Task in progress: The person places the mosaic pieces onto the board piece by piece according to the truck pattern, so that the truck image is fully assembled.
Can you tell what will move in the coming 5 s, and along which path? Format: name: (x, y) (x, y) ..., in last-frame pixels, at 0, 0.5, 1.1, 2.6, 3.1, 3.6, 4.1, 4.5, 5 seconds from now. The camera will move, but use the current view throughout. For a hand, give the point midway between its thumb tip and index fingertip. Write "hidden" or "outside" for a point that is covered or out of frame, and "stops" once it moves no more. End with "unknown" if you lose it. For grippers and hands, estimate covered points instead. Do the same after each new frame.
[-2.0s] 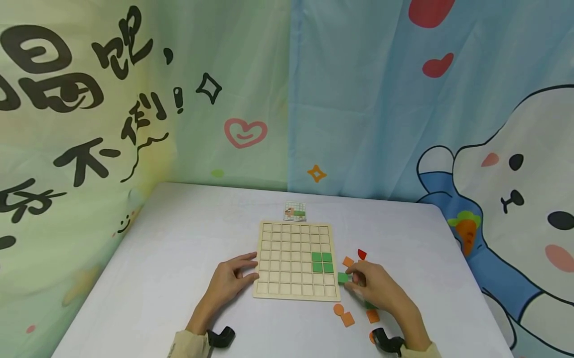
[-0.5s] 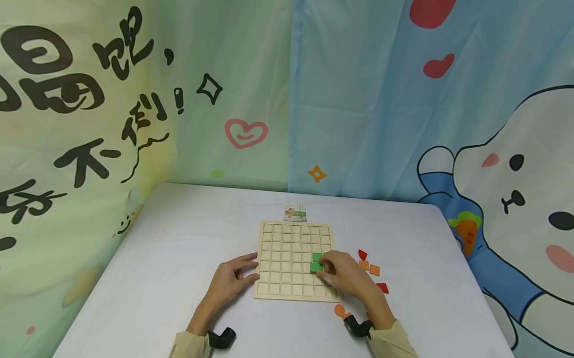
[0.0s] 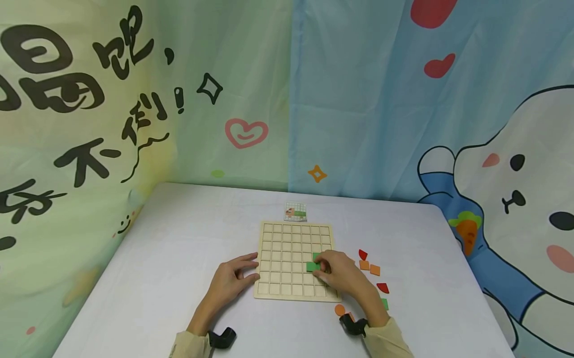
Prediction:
right hand: (319, 266) (316, 266) (317, 266) (375, 291) (385, 302) (388, 303) (389, 301) (389, 300) (384, 295)

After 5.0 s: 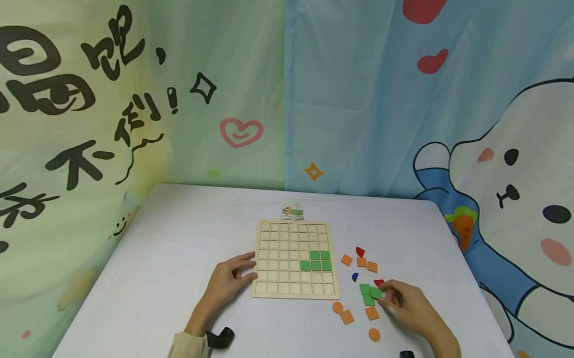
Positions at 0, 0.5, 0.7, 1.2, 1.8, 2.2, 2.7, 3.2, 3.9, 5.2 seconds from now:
green square tile: (376, 292) (363, 285) (357, 280) (345, 274) (334, 266) (327, 259) (317, 255) (311, 255) (306, 255) (305, 256)
right hand: (381, 292) (369, 284) (363, 279) (352, 273) (342, 264) (335, 258) (327, 255) (319, 254) (314, 254) (327, 251)

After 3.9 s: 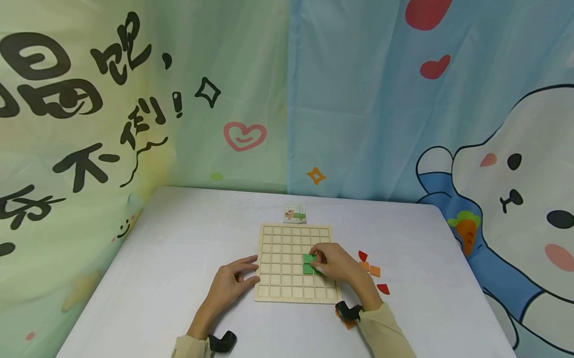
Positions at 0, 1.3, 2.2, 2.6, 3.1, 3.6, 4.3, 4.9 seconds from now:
right hand: (316, 257) (329, 254) (375, 285) (377, 291) stops

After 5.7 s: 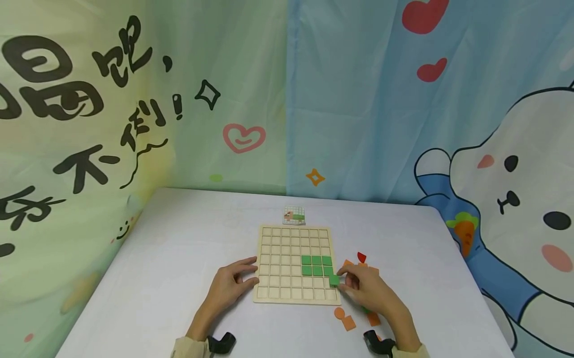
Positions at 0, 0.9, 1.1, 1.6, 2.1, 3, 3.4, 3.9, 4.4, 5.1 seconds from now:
green square tile: (335, 280) (309, 270) (306, 268) (299, 269) stops
right hand: (343, 279) (319, 270) (315, 268) (307, 268) (306, 269) (309, 269) (334, 275) (366, 291) (376, 302) (374, 303)

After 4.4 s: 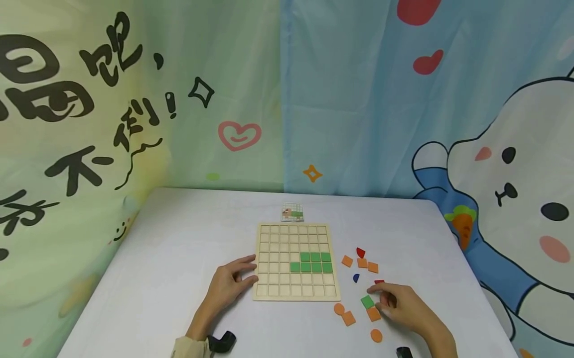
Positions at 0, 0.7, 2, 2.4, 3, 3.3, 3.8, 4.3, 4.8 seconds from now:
green square tile: (368, 301) (367, 302) (367, 292) (353, 280) (335, 270) (326, 267) (313, 262) (304, 258) (299, 256)
right hand: (376, 297) (373, 298) (373, 292) (361, 279) (343, 271) (335, 266) (322, 262) (313, 259) (307, 254)

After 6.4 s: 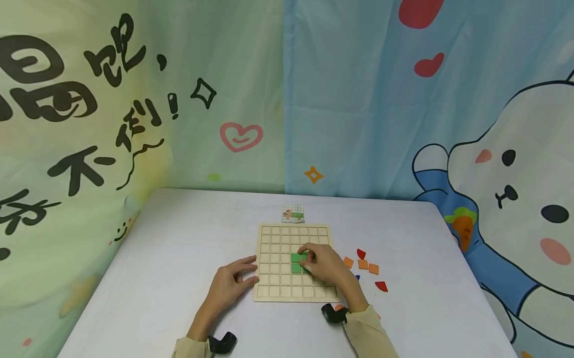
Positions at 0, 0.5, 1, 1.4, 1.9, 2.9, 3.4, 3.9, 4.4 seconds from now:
orange square tile: (348, 263) (348, 263) (348, 263) (348, 263) (348, 262) (345, 260) (332, 262) (313, 263) (297, 266)
right hand: (304, 255) (320, 256) (349, 257) (357, 262) (357, 262) (354, 260) (340, 261) (321, 262) (305, 265)

